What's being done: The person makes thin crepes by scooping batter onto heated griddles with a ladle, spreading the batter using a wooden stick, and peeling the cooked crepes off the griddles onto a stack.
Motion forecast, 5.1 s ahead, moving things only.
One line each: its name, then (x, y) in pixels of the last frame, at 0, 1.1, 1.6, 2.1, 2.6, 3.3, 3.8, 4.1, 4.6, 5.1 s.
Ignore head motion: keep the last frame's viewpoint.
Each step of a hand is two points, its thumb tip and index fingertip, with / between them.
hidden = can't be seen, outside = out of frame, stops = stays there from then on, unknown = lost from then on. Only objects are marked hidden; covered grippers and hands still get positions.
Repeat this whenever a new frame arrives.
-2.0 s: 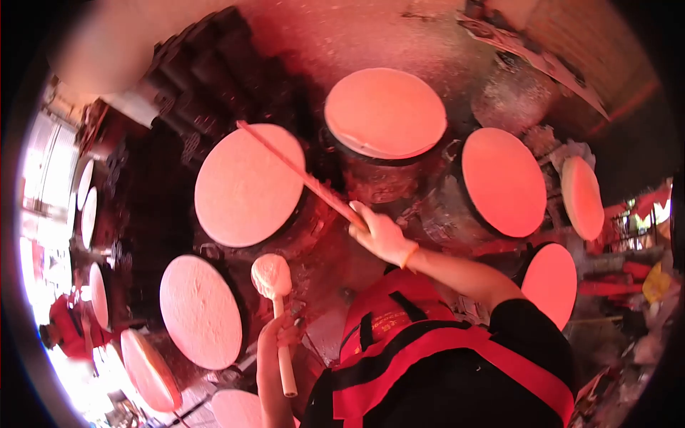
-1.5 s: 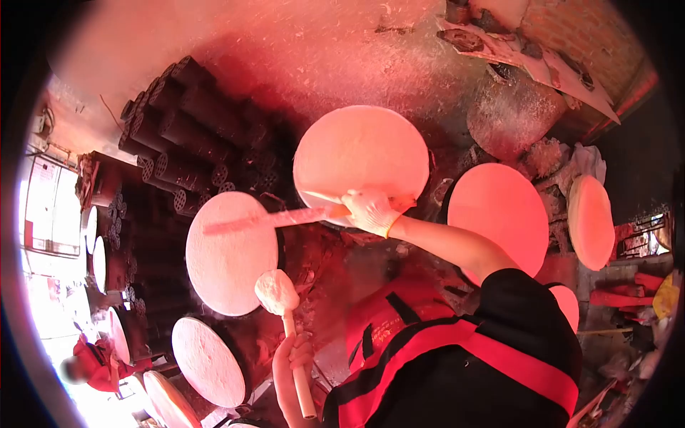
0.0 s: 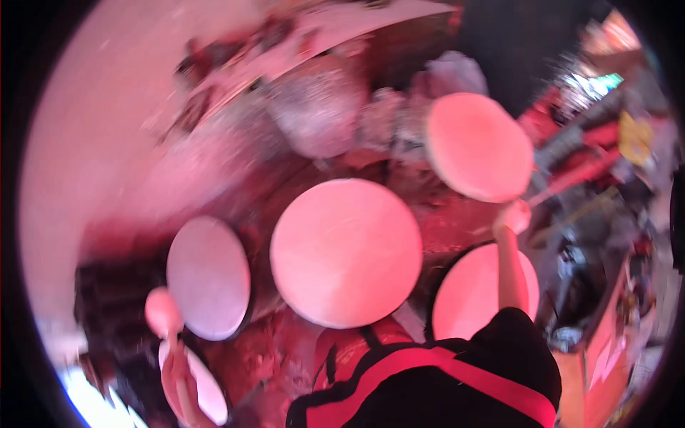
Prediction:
ladle with wooden handle: (171, 340) (154, 285) (160, 360) (195, 385) (211, 394) (232, 406) (215, 397) (209, 406) outside outside
long flat wooden stick: (546, 194) (203, 277) (195, 298) (205, 294) (200, 282) (197, 281) (213, 271) (245, 334) (199, 336) (208, 357)
left hand: (179, 358)/(176, 345) (162, 298)/(163, 298) (170, 362)/(174, 371) (201, 378)/(204, 382) (216, 386)/(219, 382) (233, 397)/(235, 390) (223, 392)/(226, 384) (219, 408)/(222, 402) outside outside/(238, 427)
right hand: (519, 200)/(519, 199) (207, 286)/(207, 282) (197, 304)/(197, 302) (211, 305)/(213, 297) (210, 288)/(212, 282) (216, 271)/(213, 271) (237, 291)/(233, 284) (280, 350)/(271, 343) (203, 345)/(201, 337) (218, 362)/(213, 352)

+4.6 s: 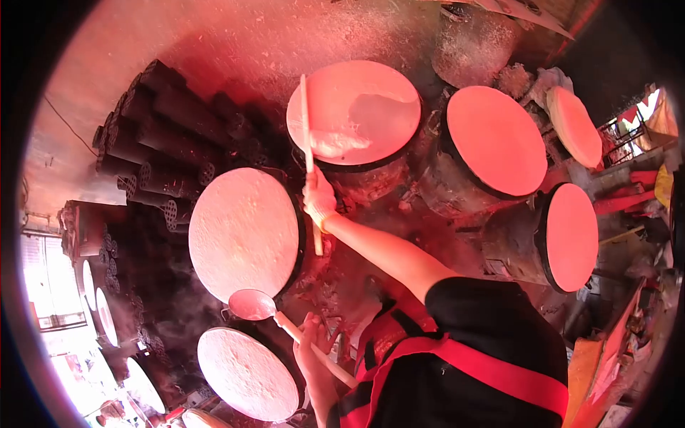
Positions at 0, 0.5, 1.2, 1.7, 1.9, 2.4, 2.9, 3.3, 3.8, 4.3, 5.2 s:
ladle with wooden handle: (289, 326) (305, 306) (357, 238) (370, 217) (370, 215) (365, 209) (353, 156) (336, 199) (372, 243) (432, 225) (430, 192)
long flat wooden stick: (310, 163) (335, 175) (426, 119) (409, 129) (417, 130) (404, 130) (396, 162) (378, 168) (436, 152) (477, 150) (472, 121)
left hand: (307, 322)/(308, 316) (326, 308)/(326, 300) (376, 238)/(381, 238) (382, 223)/(381, 220) (380, 222)/(380, 219) (375, 213)/(375, 215) (357, 155)/(359, 157) (342, 202)/(342, 207) (378, 253)/(376, 254) (432, 231)/(439, 228) (434, 195)/(435, 197)
right hand: (312, 174)/(310, 168) (352, 184)/(345, 173) (439, 131)/(428, 124) (415, 143)/(413, 131) (417, 138)/(413, 130) (422, 145)/(416, 137) (415, 178)/(404, 168) (413, 191)/(407, 173) (465, 209)/(466, 197) (507, 176)/(508, 166) (501, 165)/(503, 147)

